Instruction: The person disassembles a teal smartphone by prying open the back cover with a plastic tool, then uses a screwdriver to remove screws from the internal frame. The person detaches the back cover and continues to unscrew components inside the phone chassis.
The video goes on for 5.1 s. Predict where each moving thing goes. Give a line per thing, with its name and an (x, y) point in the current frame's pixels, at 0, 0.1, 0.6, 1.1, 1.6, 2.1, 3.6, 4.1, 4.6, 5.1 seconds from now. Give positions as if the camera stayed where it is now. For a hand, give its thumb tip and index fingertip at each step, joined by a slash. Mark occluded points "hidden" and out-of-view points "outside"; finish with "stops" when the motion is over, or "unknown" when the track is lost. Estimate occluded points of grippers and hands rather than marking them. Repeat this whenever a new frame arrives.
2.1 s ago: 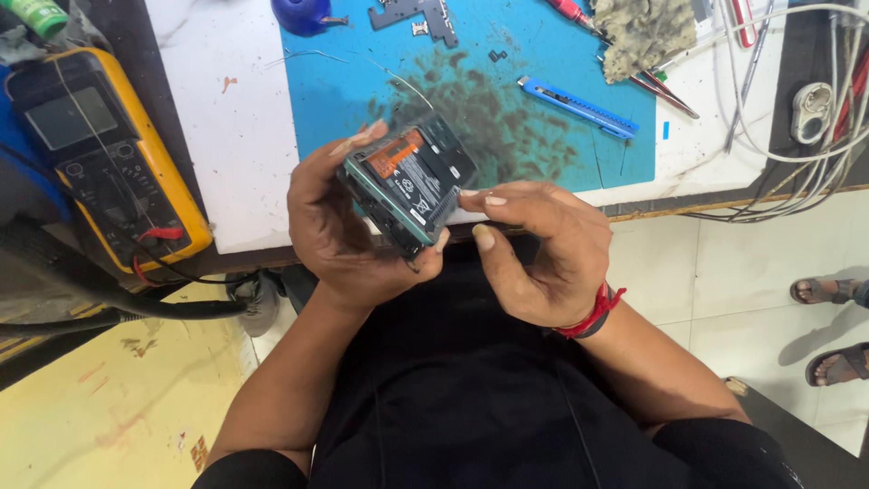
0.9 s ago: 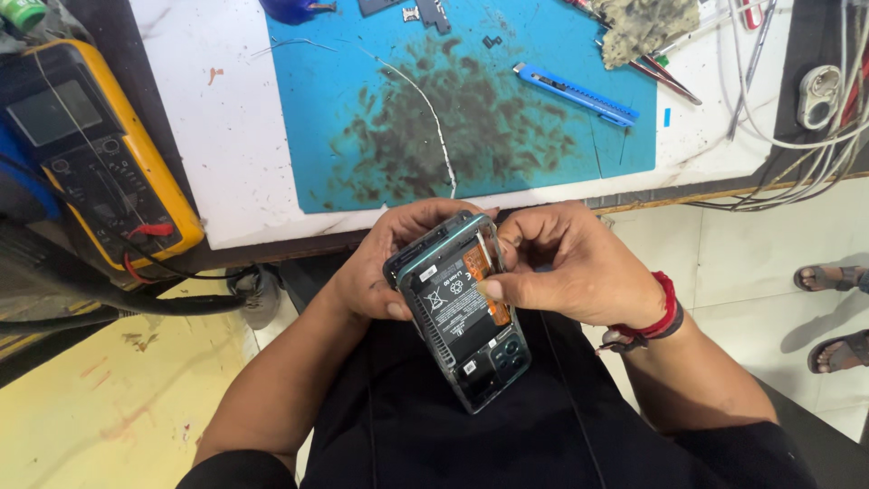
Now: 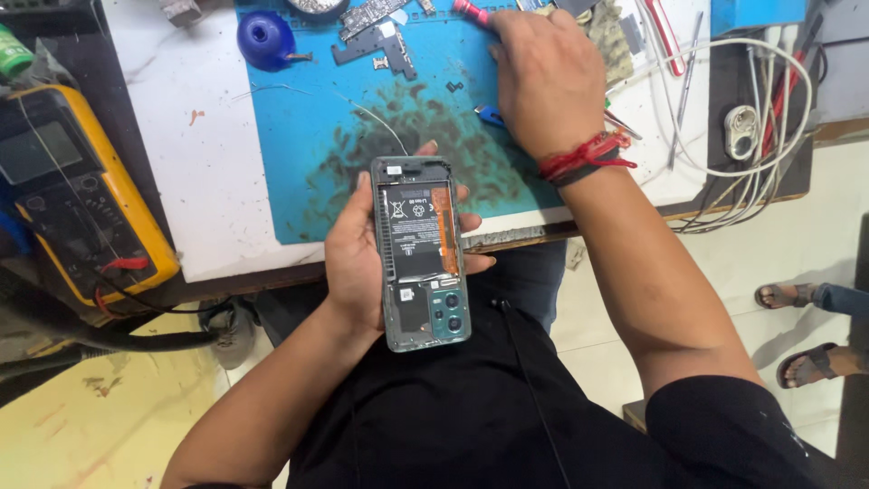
red precision screwdriver: (492, 20) (482, 35) (527, 78) (445, 123) (420, 140) (398, 143) (417, 136) (421, 134) (410, 133) (497, 43)
left hand: (360, 171)/(434, 147) (356, 174)/(427, 149) (355, 178)/(423, 156) (356, 178)/(431, 152) (360, 181)/(429, 157) (365, 179)/(431, 173) (361, 183)/(428, 176) (361, 183)/(431, 186) (365, 182)/(436, 185) (364, 181)/(432, 164)
right hand: (503, 50)/(498, 30) (498, 41)/(493, 21) (525, 81)/(550, 51) (453, 142)/(499, 80) (436, 160)/(472, 106) (416, 144)/(422, 101) (438, 127)/(434, 83) (446, 123)/(436, 75) (428, 128)/(420, 88) (486, 52)/(500, 4)

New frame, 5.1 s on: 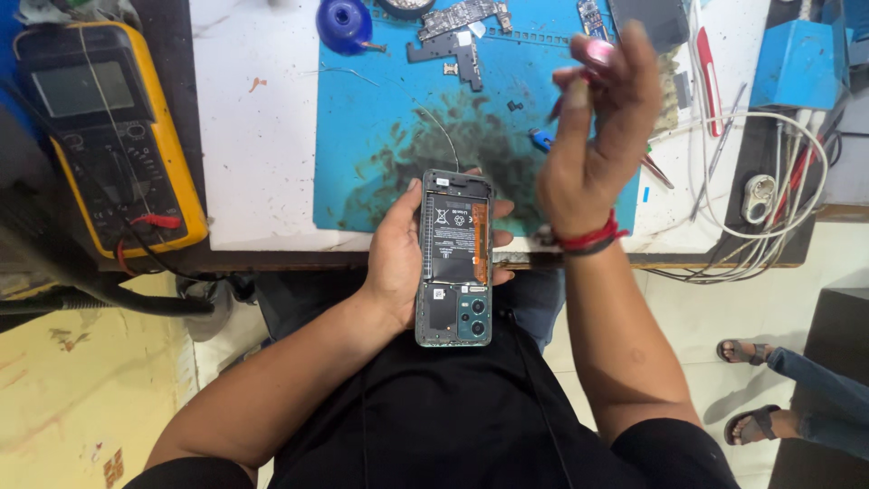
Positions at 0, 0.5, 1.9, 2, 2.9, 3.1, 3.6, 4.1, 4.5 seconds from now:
teal smartphone with exposed battery: (456, 258) (462, 253) (453, 185) (477, 220) (483, 233) (472, 224) (463, 233) (460, 218) (462, 216)
red precision screwdriver: (584, 75) (593, 42) (593, 42) (593, 42) (593, 42) (593, 42) (593, 42) (593, 42) hidden
red metal tweezers: (653, 167) (653, 167) (653, 167) (653, 167) (653, 167) (653, 167) (704, 169) (614, 260) (579, 353)
left hand: (413, 179)/(480, 174) (417, 179)/(484, 180) (490, 231)/(419, 126) (508, 248)/(459, 167) (518, 276)/(463, 212) (510, 262)/(450, 202) (503, 273)/(439, 210) (495, 281)/(433, 224) (497, 282)/(432, 232)
right hand: (571, 81)/(601, 41) (481, 205)/(477, 155) (591, 168)/(603, 159) (581, 195)/(586, 175) (600, 224)/(602, 199) (725, 168)/(739, 159) (712, 174)/(713, 173) (577, 237)/(586, 215) (526, 335)/(554, 310)

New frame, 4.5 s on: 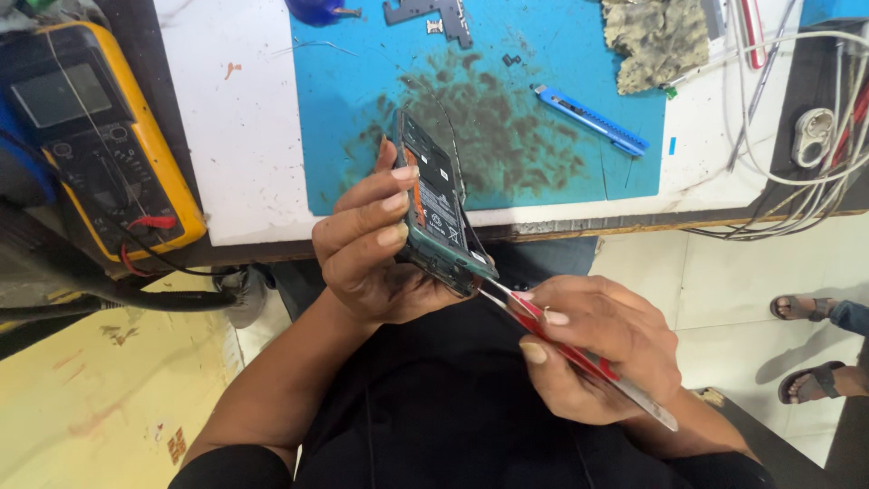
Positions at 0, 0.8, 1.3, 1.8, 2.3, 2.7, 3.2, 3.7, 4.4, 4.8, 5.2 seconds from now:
teal smartphone with exposed battery: (437, 206) (436, 202) (435, 199) (437, 201) (501, 161) (483, 116) (424, 161) (425, 222) (423, 228) (419, 243) (454, 217)
red metal tweezers: (577, 353) (562, 344) (540, 343) (541, 340) (587, 283) (691, 185) (550, 153) (625, 142) (603, 144) (677, 92) (703, 183)
small black speaker module: hidden hidden hidden hidden hidden hidden (509, 127) (569, 136) (568, 159) (602, 79) (600, 72)
left hand: (489, 273)/(398, 232) (491, 273)/(391, 234) (490, 275)/(383, 230) (486, 266)/(383, 234) (529, 213)/(469, 124) (562, 45)/(530, 19) (440, 49)/(474, 109) (410, 107)/(491, 142) (408, 114)/(493, 148) (402, 133)/(494, 159) (464, 264)/(432, 119)
right hand: (523, 330)/(548, 305) (505, 319)/(524, 305) (496, 315)/(512, 311) (496, 298)/(508, 299) (551, 229)/(564, 224) (669, 167)/(682, 132) (498, 162)/(545, 106) (579, 129)/(565, 118) (596, 133)/(563, 133) (630, 79)/(651, 45) (757, 167)/(653, 169)

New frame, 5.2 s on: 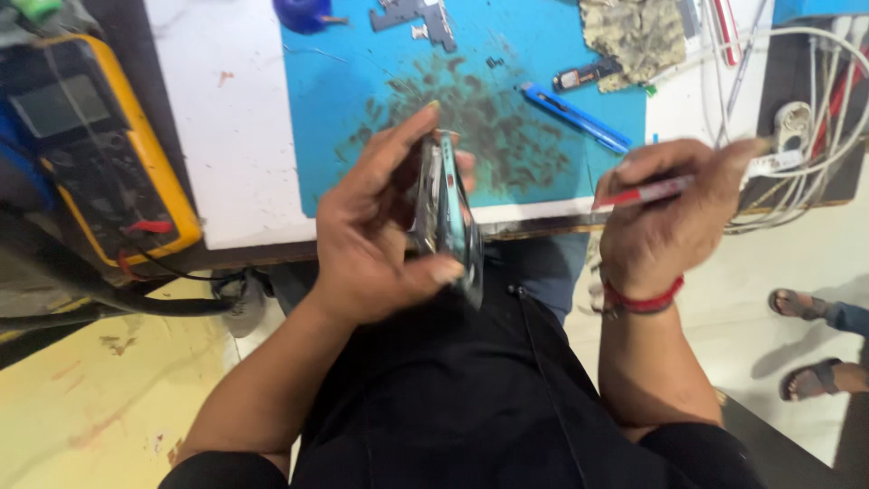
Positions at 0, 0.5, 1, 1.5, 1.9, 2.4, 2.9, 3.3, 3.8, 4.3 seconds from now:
teal smartphone with exposed battery: (448, 217) (437, 207) (452, 210) (462, 218) (469, 222) (484, 229) (425, 185) stops
red metal tweezers: (686, 182) (577, 323) (572, 345) (579, 354) (587, 357) (637, 353) (648, 296) (585, 258) (586, 235) (569, 251)
left hand: (457, 261)/(427, 126) (477, 271)/(386, 219) (486, 286)/(415, 246) (511, 283)/(447, 268) (521, 274)/(466, 280) (517, 275)/(504, 275) (496, 235)/(487, 235) (496, 226)/(496, 215) stops
right hand: (736, 165)/(639, 171) (532, 321)/(546, 286) (508, 345)/(534, 310) (516, 343)/(544, 319) (524, 344)/(554, 325) (598, 347)/(629, 319) (616, 285)/(632, 265) (548, 250)/(556, 225) (530, 226)/(537, 208) (521, 231)/(530, 209)

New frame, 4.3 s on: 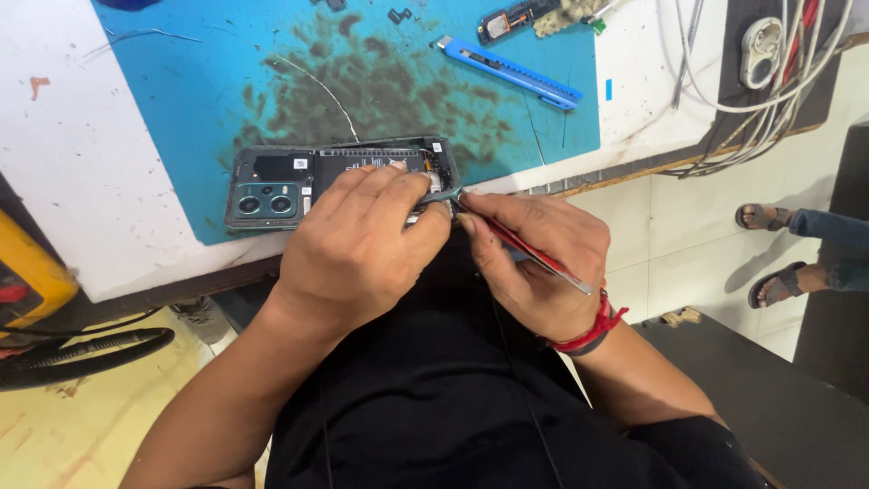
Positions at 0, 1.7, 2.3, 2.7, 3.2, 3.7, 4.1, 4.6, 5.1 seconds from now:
teal smartphone with exposed battery: (342, 185) (365, 160) (392, 157) stops
red precision screwdriver: hidden hidden outside (448, 80) (378, 95) (364, 88) (374, 81) (379, 82) (413, 66)
red metal tweezers: (523, 244) hidden hidden (520, 78) stops
left hand: (437, 212)/(429, 204) (361, 221)/(270, 100) (396, 220)/(272, 65) (399, 220)/(275, 61) (399, 216)/(267, 57) (402, 217)/(269, 55) (401, 217)/(267, 56) (402, 217)/(269, 55) (324, 148)/(314, 139)
right hand: (469, 217)/(475, 192) outside (473, 10)/outside (426, 97)/(482, 33) (383, 106)/(381, 59) (374, 96)/(361, 40) (390, 88)/(374, 27) (391, 73)/(369, 20) (434, 75)/(465, 10)

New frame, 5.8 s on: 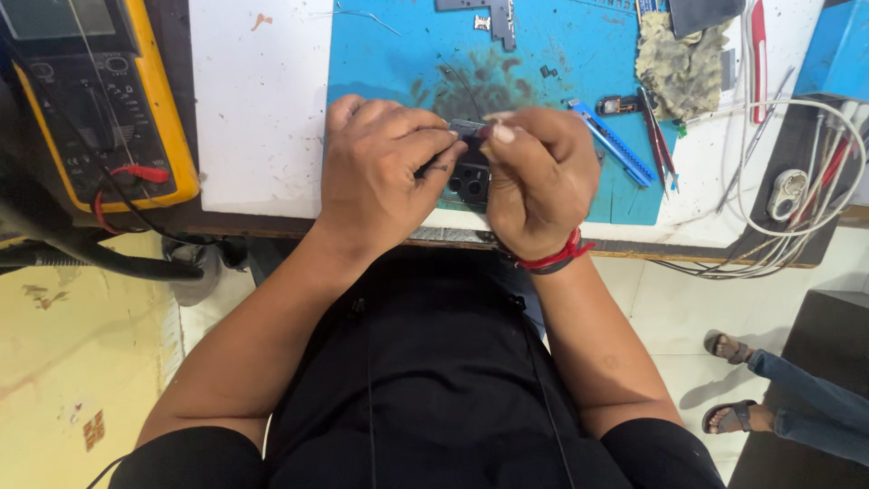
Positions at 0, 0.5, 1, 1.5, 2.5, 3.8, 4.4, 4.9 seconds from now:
teal smartphone with exposed battery: (497, 171) (494, 171) (501, 172) (508, 176) (518, 171) (513, 190) (516, 179) (513, 178)
red precision screwdriver: (489, 132) (479, 119) (522, 117) (514, 113) (505, 98) (532, 116) (485, 124) (444, 149)
left hand: (459, 150)/(450, 143) (459, 151)/(452, 143) (458, 150)/(450, 143) (460, 154)/(454, 145) (464, 218)/(444, 72) (451, 178)/(439, 150) (461, 215)/(436, 135) (454, 212)/(435, 138)
right hand: (489, 141)/(497, 131) (492, 125)/(490, 106) (534, 119)/(550, 90) (512, 126)/(535, 89) (513, 102)/(512, 69) (537, 122)/(588, 77) (477, 139)/(505, 123) (449, 155)/(447, 150)

